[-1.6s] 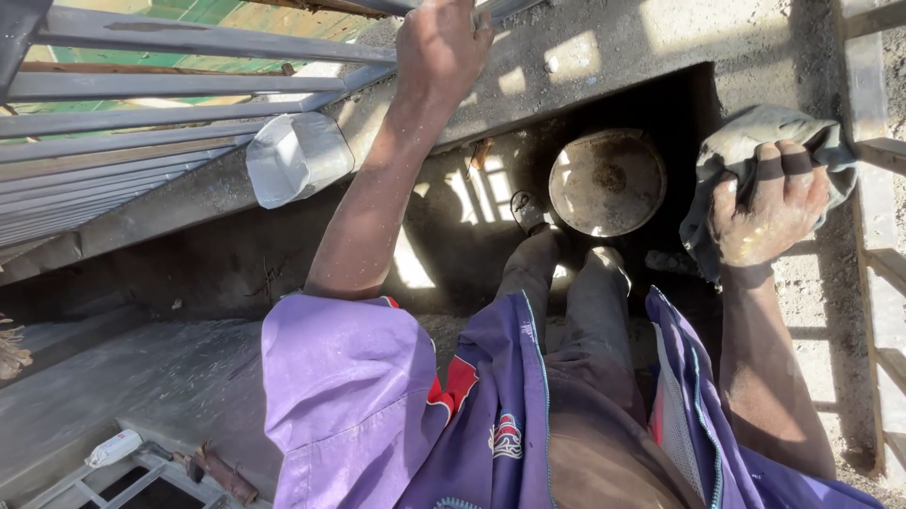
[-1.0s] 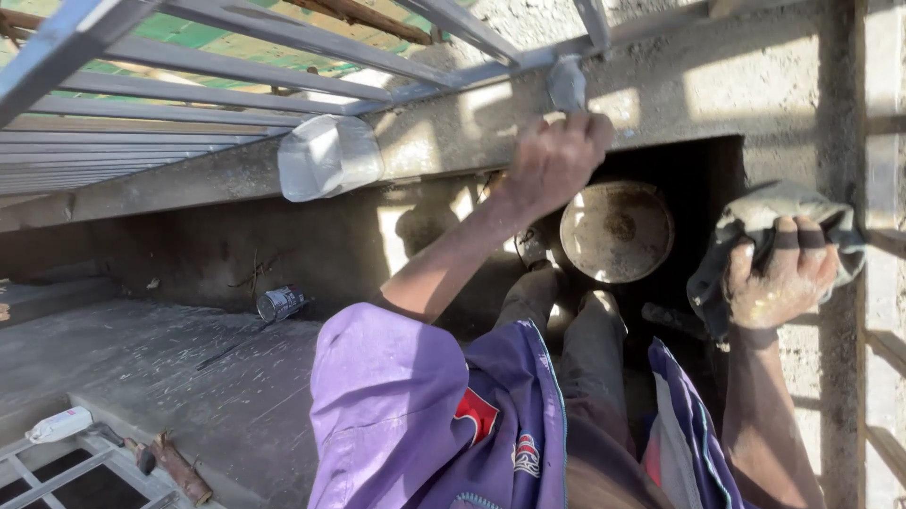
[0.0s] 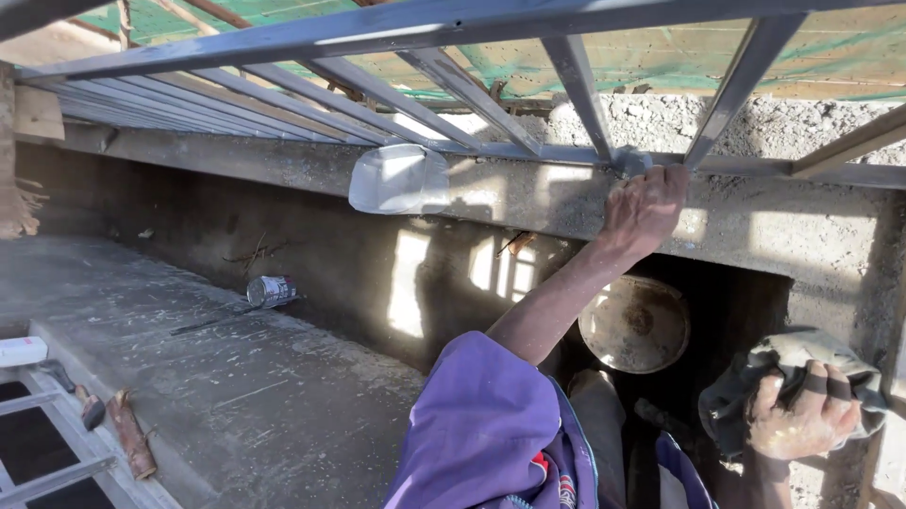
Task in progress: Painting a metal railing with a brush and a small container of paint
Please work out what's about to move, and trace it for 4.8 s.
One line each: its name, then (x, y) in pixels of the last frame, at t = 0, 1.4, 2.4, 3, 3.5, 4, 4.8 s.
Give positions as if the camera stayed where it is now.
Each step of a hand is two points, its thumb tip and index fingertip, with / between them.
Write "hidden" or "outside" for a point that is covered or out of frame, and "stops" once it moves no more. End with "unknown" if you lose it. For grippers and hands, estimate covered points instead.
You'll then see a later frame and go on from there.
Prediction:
paintbrush coated in grey paint: (636, 167) (641, 172) (664, 151) (720, 141) (766, 91) (775, 57) (677, 158)
left hand: (689, 185)/(673, 178) (617, 174)/(617, 165) (657, 160)/(663, 151) (639, 169)/(657, 164) (663, 138)/(678, 125) (672, 111)/(687, 99) (618, 177)/(627, 177)
right hand: (781, 370)/(817, 362) (779, 364)/(822, 358) (798, 370)/(833, 361) (799, 377)/(833, 366) (799, 375)/(834, 364) (796, 373)/(831, 361) (792, 378)/(829, 364)

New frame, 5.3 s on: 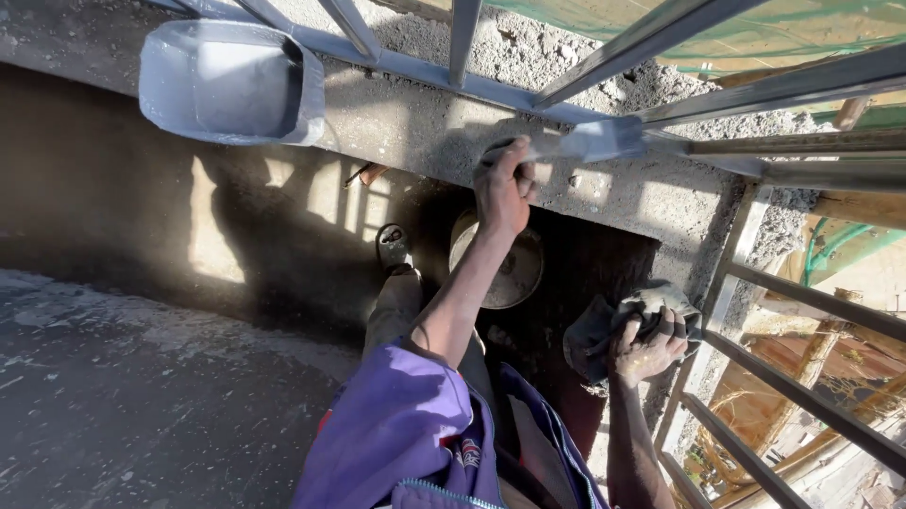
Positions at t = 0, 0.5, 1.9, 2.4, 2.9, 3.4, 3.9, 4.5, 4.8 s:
paintbrush coated in grey paint: (583, 143) (655, 121) (219, 71) (195, 112) (177, 125) (730, 169) (762, 138) (696, 152) (698, 155)
left hand: (525, 149)/(529, 148) (664, 135)/(667, 118) (198, 50)/(204, 57) (115, 147)/(179, 151) (128, 171)/(171, 163) (632, 137)/(677, 148) (669, 127)/(706, 144) (604, 138)/(622, 151) (657, 152)/(640, 137)

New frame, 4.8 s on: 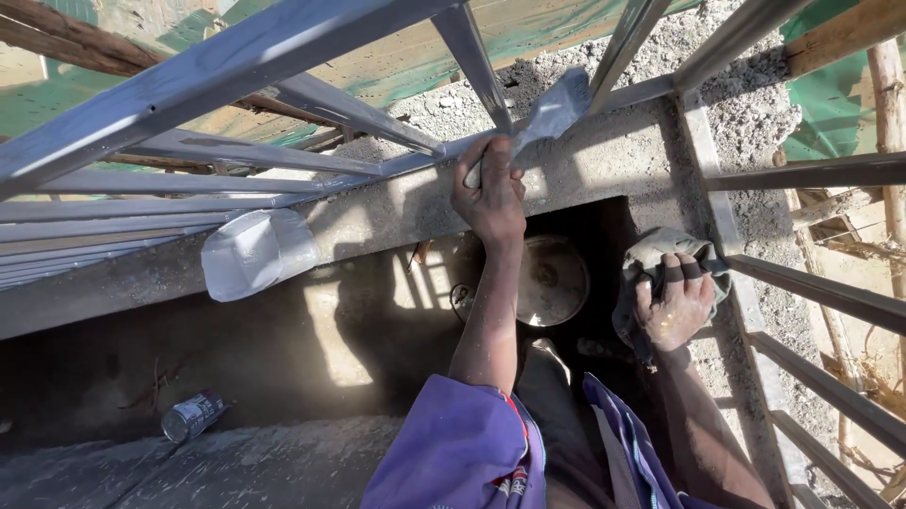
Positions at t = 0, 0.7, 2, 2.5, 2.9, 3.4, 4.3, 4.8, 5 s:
paintbrush coated in grey paint: (544, 123) (563, 120) (564, 121) (558, 152) (560, 144) (575, 123) (592, 98) (552, 60) (548, 77)
left hand: (502, 143)/(491, 138) (553, 125)/(542, 117) (536, 140)/(532, 128) (499, 185)/(525, 163) (544, 203)/(524, 173) (549, 194)/(524, 154) (510, 194)/(501, 141) (498, 155)/(474, 118) (493, 185)/(472, 145)

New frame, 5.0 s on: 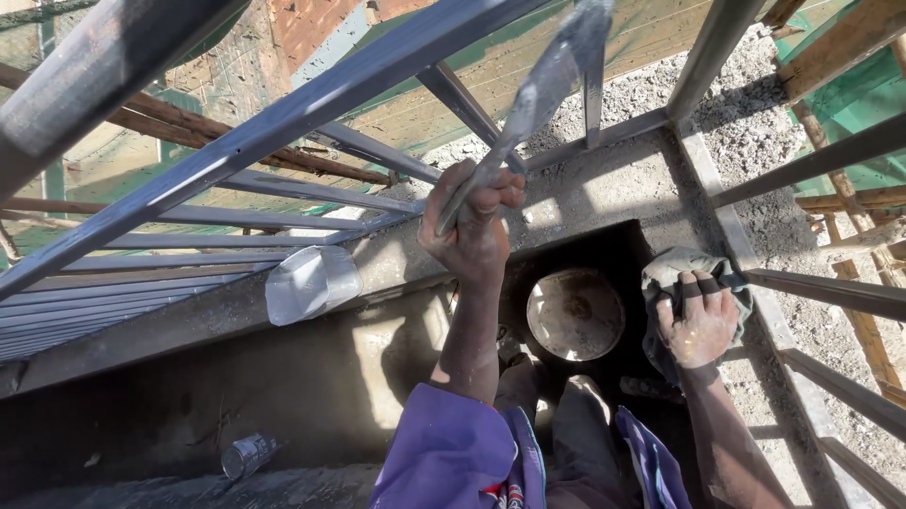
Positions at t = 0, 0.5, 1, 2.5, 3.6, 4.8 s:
paintbrush coated in grey paint: (529, 105) (551, 128) (577, 176) (564, 187) (555, 178) (544, 176)
left hand: (491, 192)/(473, 162) (543, 180)/(519, 146) (563, 224)/(544, 203) (548, 232)/(536, 216) (541, 217)/(537, 207) (570, 200)/(577, 197)

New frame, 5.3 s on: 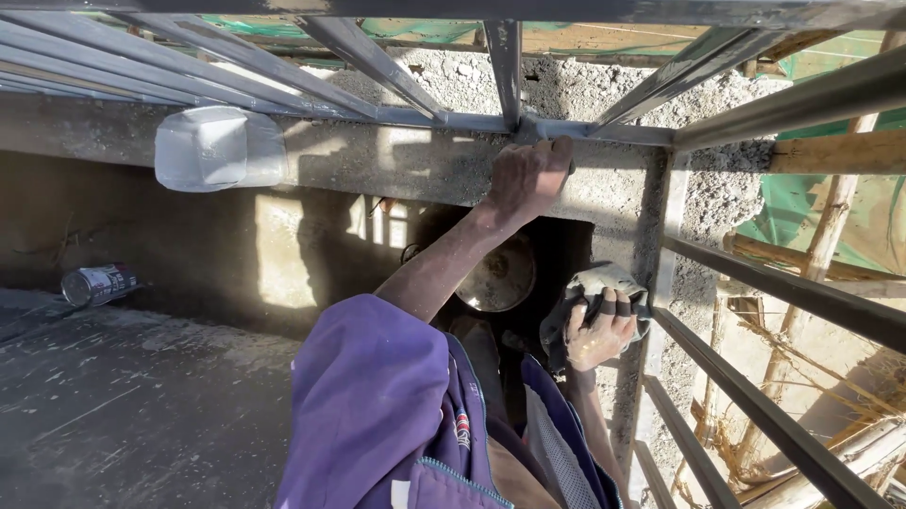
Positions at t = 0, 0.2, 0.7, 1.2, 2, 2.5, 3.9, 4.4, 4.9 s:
paintbrush coated in grey paint: (531, 133) (532, 138) (523, 138) (526, 198) (535, 152) (527, 142) (537, 151) (540, 152) (545, 171)
left hand: (542, 158)/(539, 166) (560, 157)/(559, 179) (540, 173)/(540, 163) (521, 217)/(505, 195) (533, 200)/(531, 193) (549, 188)/(547, 179) (555, 225)/(559, 201) (545, 251)/(551, 212) (573, 272)/(571, 249)

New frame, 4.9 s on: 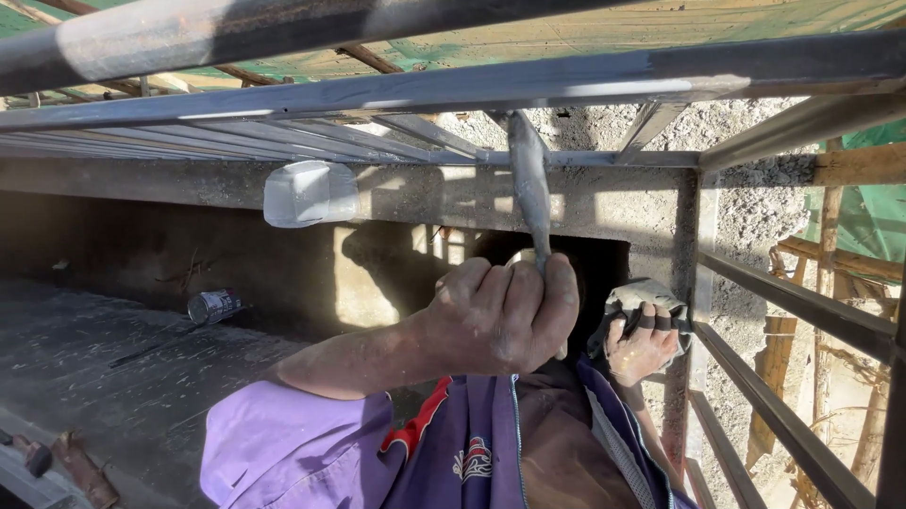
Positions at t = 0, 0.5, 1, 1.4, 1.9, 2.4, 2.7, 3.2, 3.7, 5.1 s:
paintbrush coated in grey paint: (534, 198) (544, 179) (549, 151) (547, 165) (555, 167) (571, 225) (559, 185) (620, 146) (558, 248) (511, 204)
left hand: (557, 272)/(558, 255) (567, 245)/(573, 232) (592, 212)/(581, 201) (597, 232)/(580, 211) (573, 223)/(579, 212) (570, 294)/(579, 271) (504, 209)/(518, 193) (572, 201)/(581, 176) (527, 278)/(529, 258) (434, 222)/(444, 209)
right hand: (623, 314)/(647, 300) (622, 310)/(648, 296) (620, 309)/(650, 299) (619, 309)/(650, 298) (622, 306)/(650, 292) (625, 310)/(651, 296) (633, 298)/(656, 279) (627, 305)/(653, 285) stops

